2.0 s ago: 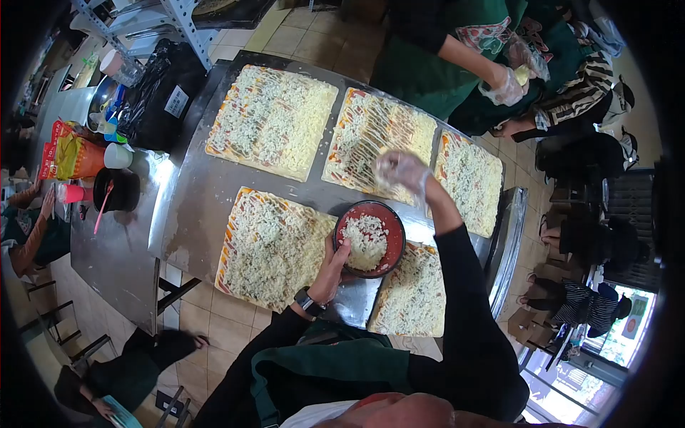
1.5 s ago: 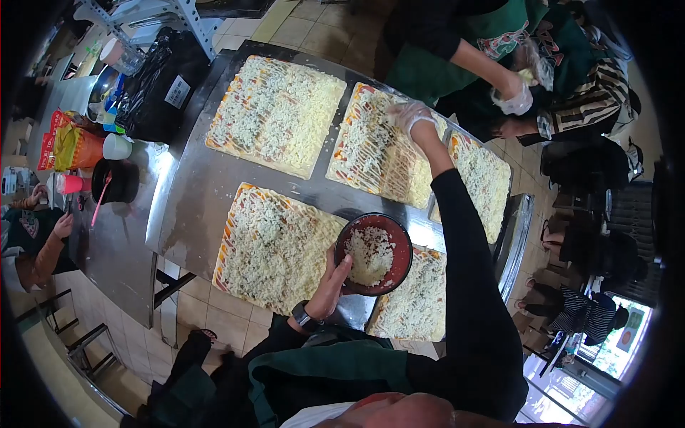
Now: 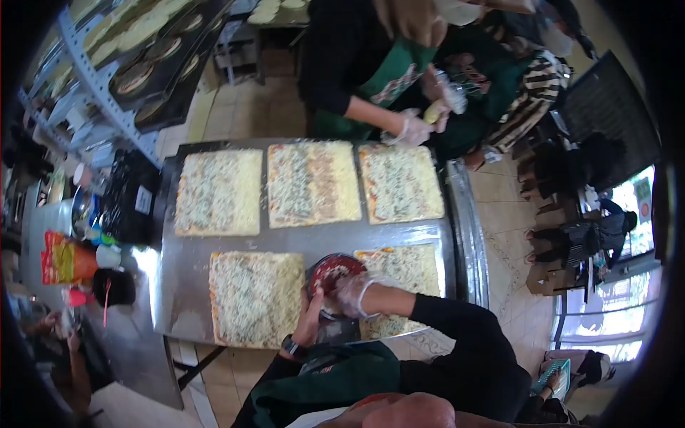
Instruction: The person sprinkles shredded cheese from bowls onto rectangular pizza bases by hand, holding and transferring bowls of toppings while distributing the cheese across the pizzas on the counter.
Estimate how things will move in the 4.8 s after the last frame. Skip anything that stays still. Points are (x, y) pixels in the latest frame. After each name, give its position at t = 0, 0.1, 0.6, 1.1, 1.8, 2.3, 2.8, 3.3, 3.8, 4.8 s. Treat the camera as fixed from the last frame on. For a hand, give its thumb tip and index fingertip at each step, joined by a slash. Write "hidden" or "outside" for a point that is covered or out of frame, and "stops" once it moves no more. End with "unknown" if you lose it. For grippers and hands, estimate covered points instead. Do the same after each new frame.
red and black bowl of shredded cheese: (336, 282) (339, 283) (328, 263) (326, 269) (321, 276) (318, 281) (327, 267) (334, 260) (330, 257) (317, 265)
left hand: (319, 291)/(321, 280) (319, 290)/(319, 278) (303, 270)/(307, 264) (299, 279)/(307, 272) unknown
right hand: (347, 306)/(351, 301) (348, 306)/(349, 302) (331, 188)/(325, 186) (326, 151)/(325, 150) (314, 168)/(315, 168) (318, 182)/(318, 182) (319, 285)/(321, 275) (328, 248)/(331, 247) (331, 183)/(335, 181) (312, 220)/(309, 220)

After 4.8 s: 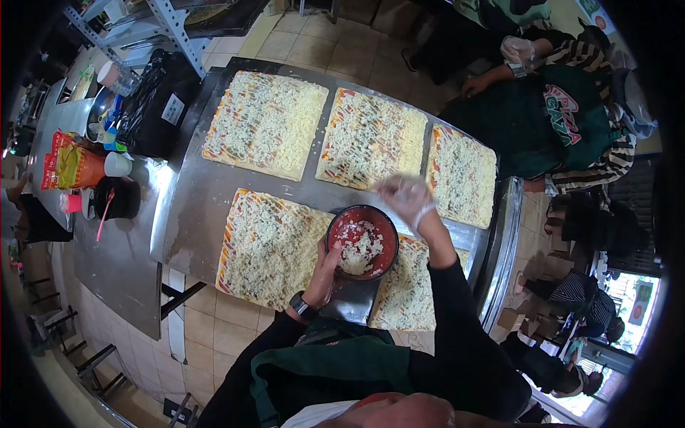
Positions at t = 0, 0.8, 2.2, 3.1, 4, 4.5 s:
red and black bowl of shredded cheese: (362, 243) (385, 239) (379, 230) (369, 243) (366, 242) (364, 241)
left hand: (337, 244)/(339, 233) (378, 243)/(360, 224) (354, 228)/(347, 219) (344, 243)/(341, 232) (339, 243)/(340, 232) (338, 243)/(340, 233)
right hand: (377, 194)/(372, 191) (369, 265)/(370, 256) (416, 136)/(417, 135) (398, 156)/(400, 155) (400, 158)/(397, 159) (388, 173)/(383, 171)

